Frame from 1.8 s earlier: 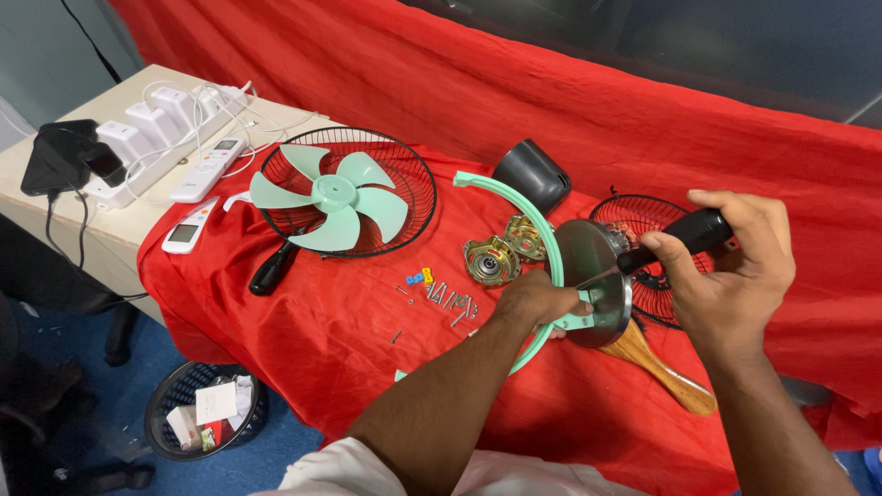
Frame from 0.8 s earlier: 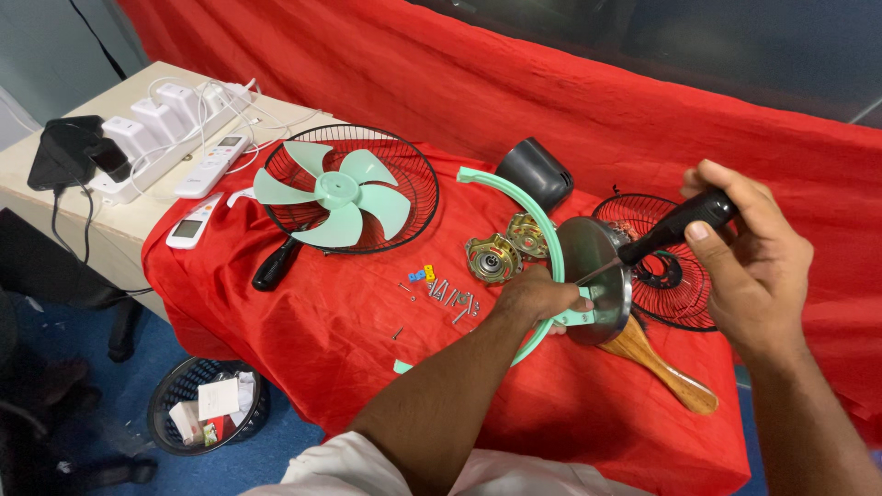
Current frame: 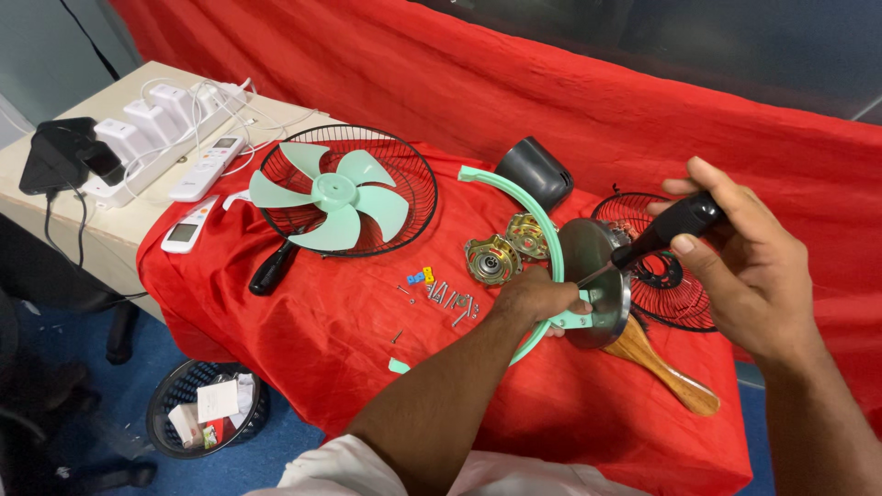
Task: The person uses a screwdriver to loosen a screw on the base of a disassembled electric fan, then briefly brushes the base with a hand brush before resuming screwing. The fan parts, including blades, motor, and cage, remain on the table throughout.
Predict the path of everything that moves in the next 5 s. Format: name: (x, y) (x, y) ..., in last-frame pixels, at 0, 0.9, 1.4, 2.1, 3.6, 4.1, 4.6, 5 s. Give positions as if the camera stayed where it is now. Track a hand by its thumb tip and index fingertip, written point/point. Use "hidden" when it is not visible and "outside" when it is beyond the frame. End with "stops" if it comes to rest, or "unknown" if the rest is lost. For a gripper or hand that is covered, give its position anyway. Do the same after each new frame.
black-handled screwdriver: (653, 238) (659, 230) (658, 227) (656, 221) (648, 220) stops
right hand: (678, 240)/(690, 165) (688, 227)/(706, 161) (659, 211)/(688, 175) (671, 203)/(690, 152) (669, 196)/(677, 152) (683, 204)/(697, 152) (658, 199)/(677, 165) (699, 189)/(700, 138)

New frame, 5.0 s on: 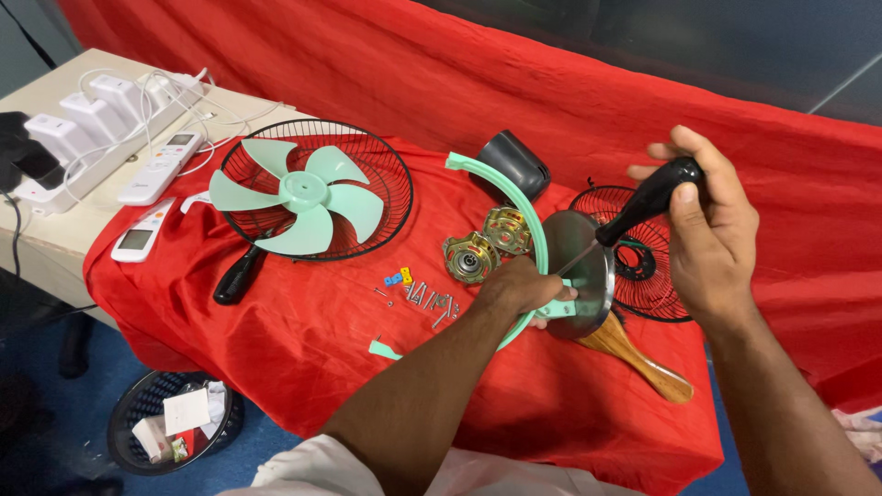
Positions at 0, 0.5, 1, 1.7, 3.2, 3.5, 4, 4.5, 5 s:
right hand: (682, 187)/(682, 135) (645, 185)/(665, 162) (658, 199)/(668, 144) (658, 208)/(657, 150) (652, 205)/(666, 154) (635, 203)/(658, 152) (678, 202)/(672, 162) (658, 181)/(663, 175) (682, 173)/(667, 150)

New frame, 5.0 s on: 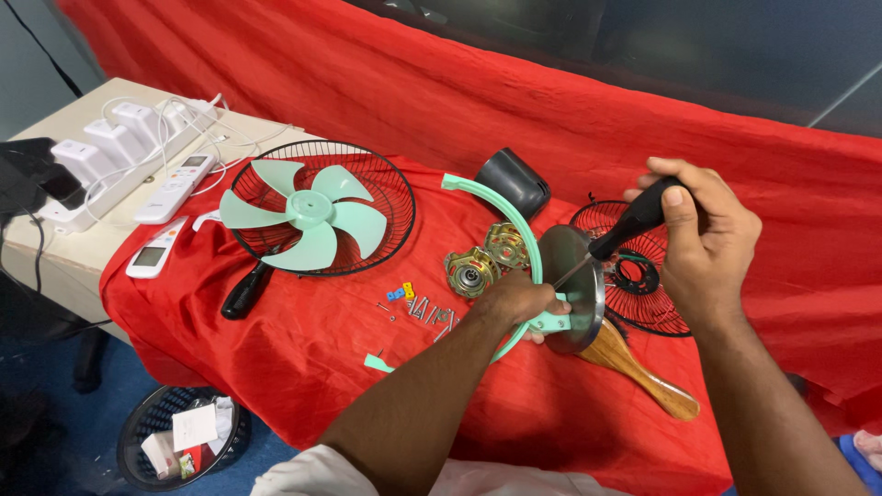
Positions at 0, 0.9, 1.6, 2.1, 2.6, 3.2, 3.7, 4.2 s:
right hand: (669, 186)/(653, 164) (627, 194)/(640, 168) (616, 203)/(631, 164) (643, 195)/(646, 144) (627, 191)/(646, 153) (618, 195)/(646, 154) (652, 188)/(647, 153) (633, 183)/(648, 167)

